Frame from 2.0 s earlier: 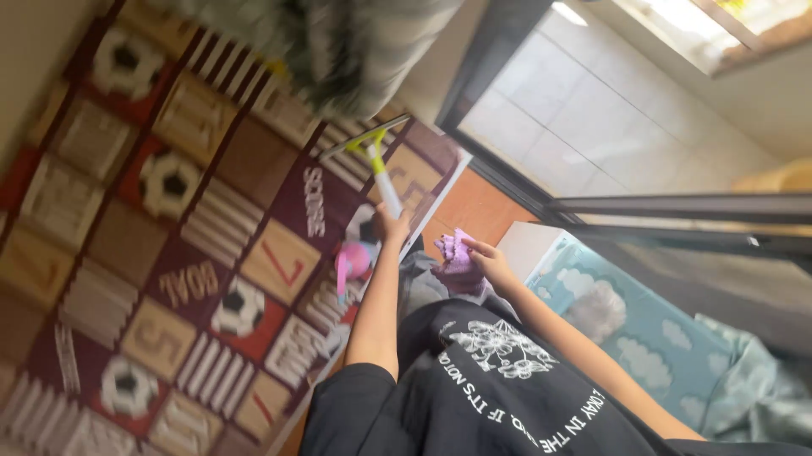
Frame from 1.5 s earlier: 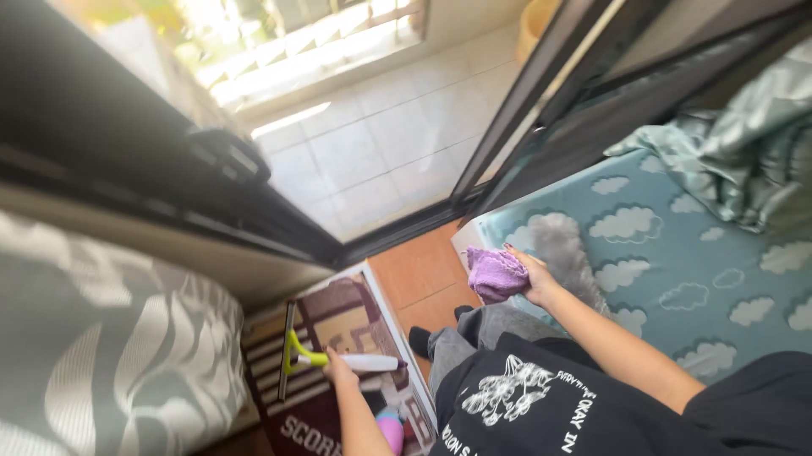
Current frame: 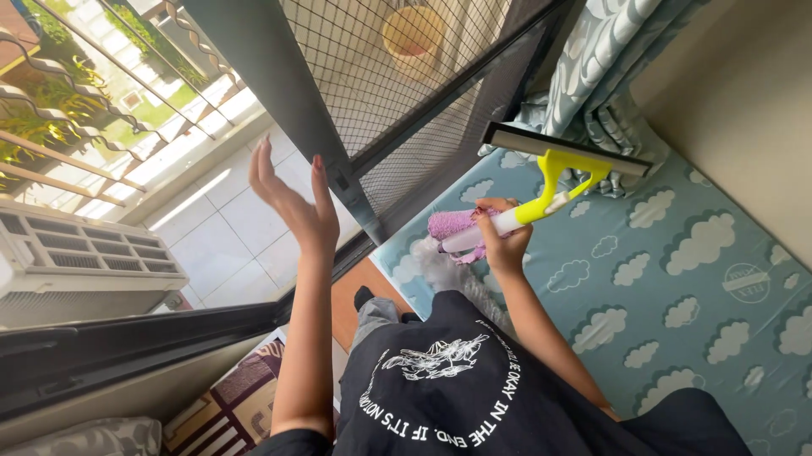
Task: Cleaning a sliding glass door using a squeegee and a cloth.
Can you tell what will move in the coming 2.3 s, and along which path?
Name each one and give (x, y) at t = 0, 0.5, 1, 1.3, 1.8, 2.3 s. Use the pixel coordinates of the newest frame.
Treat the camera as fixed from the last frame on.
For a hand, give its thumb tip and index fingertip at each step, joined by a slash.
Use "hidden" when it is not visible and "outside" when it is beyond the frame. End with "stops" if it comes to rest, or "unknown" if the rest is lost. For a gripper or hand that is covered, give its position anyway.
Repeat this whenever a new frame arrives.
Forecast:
green and white spray squeegee: (535, 208) (527, 183) (534, 173) (534, 166) (543, 146) (564, 138)
purple cloth: (457, 232) (444, 204) (450, 200) (453, 198) (457, 190) (474, 186)
black-framed sliding mesh screen door: (400, 108) (390, 71) (369, 77) (376, 43) (387, 13) outside
left hand: (322, 163)/(275, 144) (292, 123)/(295, 117) (244, 145)/(262, 144) (245, 148)/(261, 149) (249, 143)/(262, 144) (251, 141)/(263, 143)
right hand: (479, 214)/(478, 205) (477, 180)/(474, 178) (484, 173)/(481, 174) (483, 169)/(482, 166) (490, 156)/(487, 153) (510, 147)/(505, 142)

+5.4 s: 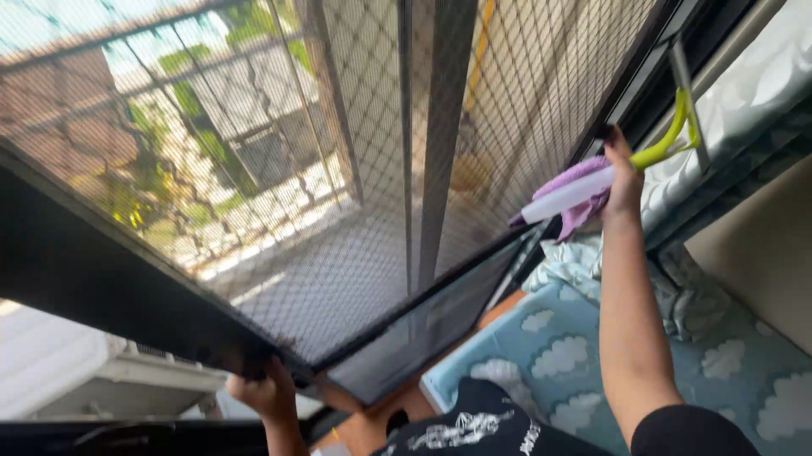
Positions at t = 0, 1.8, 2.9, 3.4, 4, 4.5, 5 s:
green and white spray squeegee: (641, 161) (512, 251) hidden (563, 223) (508, 244) (518, 246) (625, 301)
purple cloth: (574, 193) (526, 261) hidden (506, 259) (448, 286) (463, 290) (562, 323)
black-framed sliding mesh screen door: (343, 203) (275, 314) (276, 315) (320, 302) (263, 326) (275, 321) (401, 272)
left hand: (266, 354)/(269, 351) outside outside outside outside outside (432, 348)/(407, 331)
right hand: (613, 149)/(610, 123) (542, 235)/(533, 233) unknown

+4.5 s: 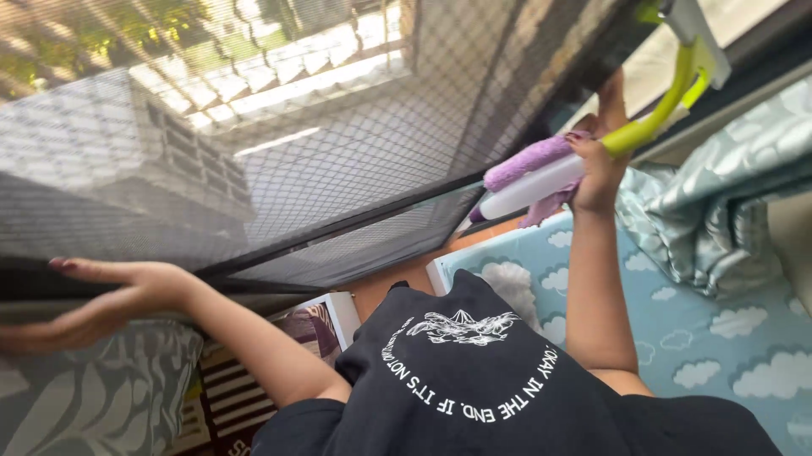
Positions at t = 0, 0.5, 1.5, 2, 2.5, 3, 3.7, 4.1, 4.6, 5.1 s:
green and white spray squeegee: (615, 142) (708, 236) (655, 183) (745, 161) (793, 201) (698, 211) (653, 223) (697, 222) (708, 220) (725, 209)
purple cloth: (539, 174) (642, 239) (717, 228) (705, 288) outside (620, 276) (691, 242) stops
black-framed sliding mesh screen door: (317, 158) (456, 138) stops
left hand: (73, 272)/(23, 322) (477, 229)/(459, 203) (639, 212)/(647, 188) (720, 196)/(742, 162) (746, 230)/(805, 183) (671, 237)/(704, 199) (633, 247)/(653, 216) (664, 241)/(699, 210) (671, 236)/(694, 212) (671, 232)/(705, 198)
right hand: (581, 145)/(622, 73) (660, 223)/(686, 180) (678, 235)/(688, 216) (711, 289)/(702, 277) outside (630, 253)/(629, 259) (656, 274)/(657, 263) (721, 243)/(731, 225) (724, 237)/(745, 226) (705, 217)/(796, 210)

